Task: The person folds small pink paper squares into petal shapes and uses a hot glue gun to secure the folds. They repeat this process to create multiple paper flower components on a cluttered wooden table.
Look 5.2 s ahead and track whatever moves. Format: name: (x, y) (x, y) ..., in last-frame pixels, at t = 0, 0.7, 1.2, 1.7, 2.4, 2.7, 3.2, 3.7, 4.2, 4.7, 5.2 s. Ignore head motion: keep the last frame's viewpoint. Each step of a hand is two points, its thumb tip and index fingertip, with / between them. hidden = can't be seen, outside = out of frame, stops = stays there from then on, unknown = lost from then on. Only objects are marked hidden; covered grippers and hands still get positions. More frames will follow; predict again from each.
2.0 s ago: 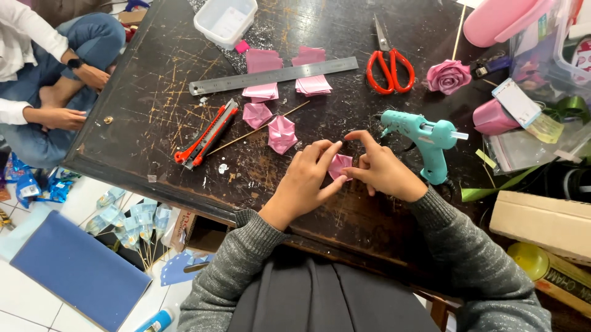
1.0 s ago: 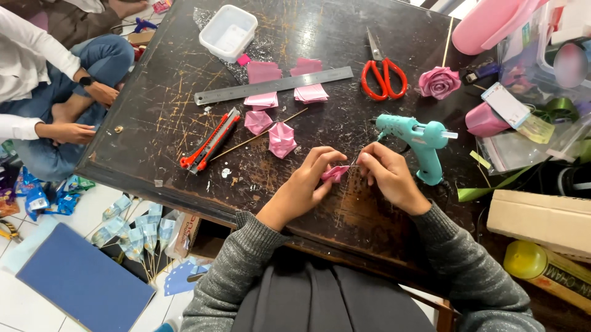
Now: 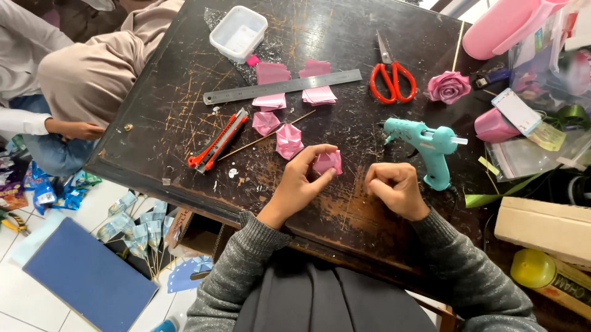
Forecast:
folded pink petal: (328, 162) (321, 157) (336, 172) (343, 163) (340, 162) (310, 144) (268, 122) (265, 127) stops
pink paper square: hidden hidden hidden hidden hidden hidden hidden hidden hidden (329, 124) (345, 168)
left hand: (336, 172)/(338, 148) (329, 164)/(329, 152) (342, 179)/(345, 157) (345, 178)/(337, 141) (342, 172)/(352, 158) (315, 153)/(319, 139) (276, 124)/(278, 116) (262, 126)/(269, 116) (285, 116)/(289, 101) (289, 111)/(290, 90) (337, 164)/(335, 149)
right hand: (370, 182)/(387, 198) (368, 182)/(393, 191) (348, 186)/(346, 164) (352, 173)/(348, 174) (347, 179)/(345, 165) (355, 166)/(348, 172) (342, 116)/(340, 111) (329, 101)/(332, 98) (335, 100)/(336, 97) (345, 137)/(345, 138) (428, 153)/(492, 137)

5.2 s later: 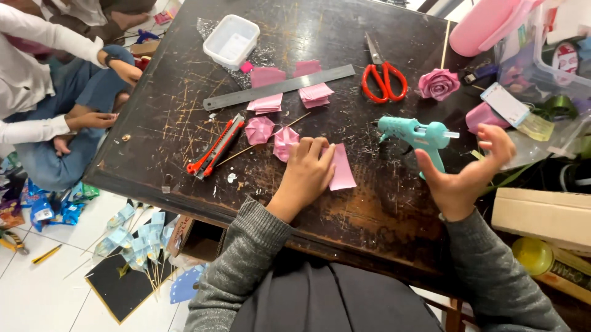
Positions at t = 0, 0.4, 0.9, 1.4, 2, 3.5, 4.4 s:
teal hot glue gun: (420, 135) (414, 134) (399, 145) (397, 144) (415, 122) stops
left hand: (334, 164)/(331, 149) (340, 180)/(343, 153) (339, 180)/(343, 154) (339, 180)/(342, 154) (339, 182)/(336, 153) (333, 181)/(330, 157) (332, 183)/(335, 164)
right hand: (422, 148)/(482, 129) (390, 143)/(397, 151) (380, 155)/(401, 158) (379, 152)/(402, 157) (391, 130)/(404, 141) (343, 164)/(341, 162) (352, 167)/(343, 168)

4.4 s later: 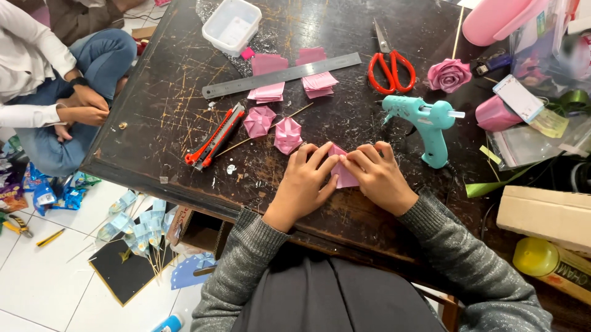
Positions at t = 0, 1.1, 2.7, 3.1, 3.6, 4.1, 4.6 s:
teal hot glue gun: (426, 115) (424, 130) (407, 171) (403, 171) (432, 125) stops
pink paper square: (343, 168) (343, 165) (342, 161) (342, 161) (342, 160) (340, 155) (335, 160)
left hand: (335, 178)/(338, 158) (332, 173)/(335, 149) (338, 177)/(341, 156) (339, 176)/(341, 155) (340, 179)/(341, 157) (338, 175)/(341, 158) (328, 175)/(332, 147)
right hand: (355, 163)/(346, 163) (398, 142)/(404, 142) (392, 186)/(418, 185) (391, 188)/(412, 185) (407, 131)/(428, 148) (355, 171)/(353, 162) (344, 166)/(346, 163)

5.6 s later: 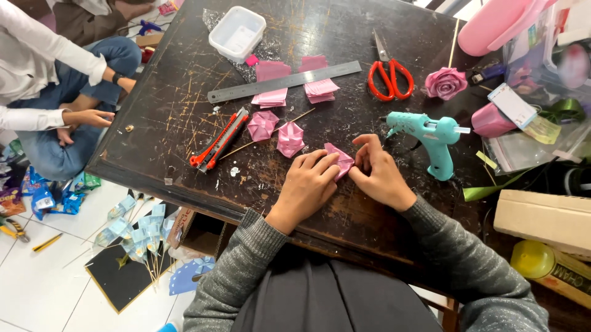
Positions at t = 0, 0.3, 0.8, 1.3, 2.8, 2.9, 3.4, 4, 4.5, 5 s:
teal hot glue gun: (430, 130) (430, 130) (430, 130) (430, 130) (396, 159) (396, 159) (414, 127) stops
pink paper square: (341, 160) (339, 163) (344, 172) (346, 172) (348, 169) (348, 169) (347, 170) (348, 170) stops
right hand: (353, 170)/(356, 146) (341, 177)/(352, 150) (354, 165)/(357, 155) (431, 149)/(471, 127) (381, 174)/(395, 170) (381, 174)/(395, 170) (392, 140)/(411, 140) (350, 154)/(348, 146) (346, 155)/(348, 152) (347, 163)/(352, 161)

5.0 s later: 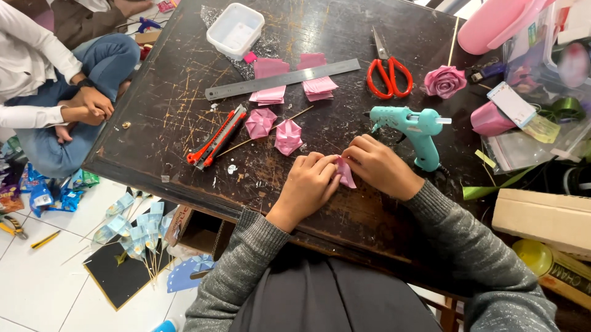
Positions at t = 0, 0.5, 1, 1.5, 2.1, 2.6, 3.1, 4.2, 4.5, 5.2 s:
teal hot glue gun: (414, 123) (414, 123) (414, 123) (414, 123) (413, 123) (399, 163) (394, 164) (423, 129) stops
left hand: (338, 174)/(334, 170) (338, 174)/(336, 168) (338, 174)/(334, 168) (337, 176)/(340, 157) (334, 178)/(344, 160) (336, 179)/(346, 158) (337, 179)/(346, 158) (336, 178)/(343, 157) stops
right hand: (344, 161)/(349, 159) (345, 166)/(343, 164) (352, 168)/(347, 170) (381, 165)/(358, 150) (390, 135)/(400, 131) (387, 178)/(387, 170) (381, 178)/(388, 170) (413, 148)/(461, 123) (350, 188)/(348, 181) (347, 178)/(346, 174)

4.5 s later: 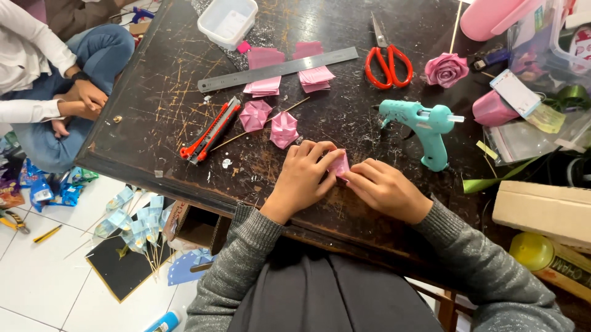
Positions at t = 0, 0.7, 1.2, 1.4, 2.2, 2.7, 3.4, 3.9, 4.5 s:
pink paper square: (340, 165) (335, 166) (336, 163) (335, 160) (327, 158) (330, 162) (319, 155) (328, 158) (327, 155)
left hand: (333, 173)/(342, 153) (333, 175)/(340, 154) (332, 174)/(339, 151) (332, 170)/(333, 137) (316, 162)/(307, 131) (321, 164)/(318, 132) (323, 165)/(317, 133) (327, 170)/(324, 135) (328, 165)/(320, 133)
right hand: (347, 181)/(346, 175) (345, 171)/(344, 167) (343, 166)/(348, 159) (343, 168)/(345, 151) (342, 178)/(351, 174) (340, 150)/(331, 139) (373, 133)/(391, 154) (338, 152)/(335, 151) (353, 146)/(361, 149)

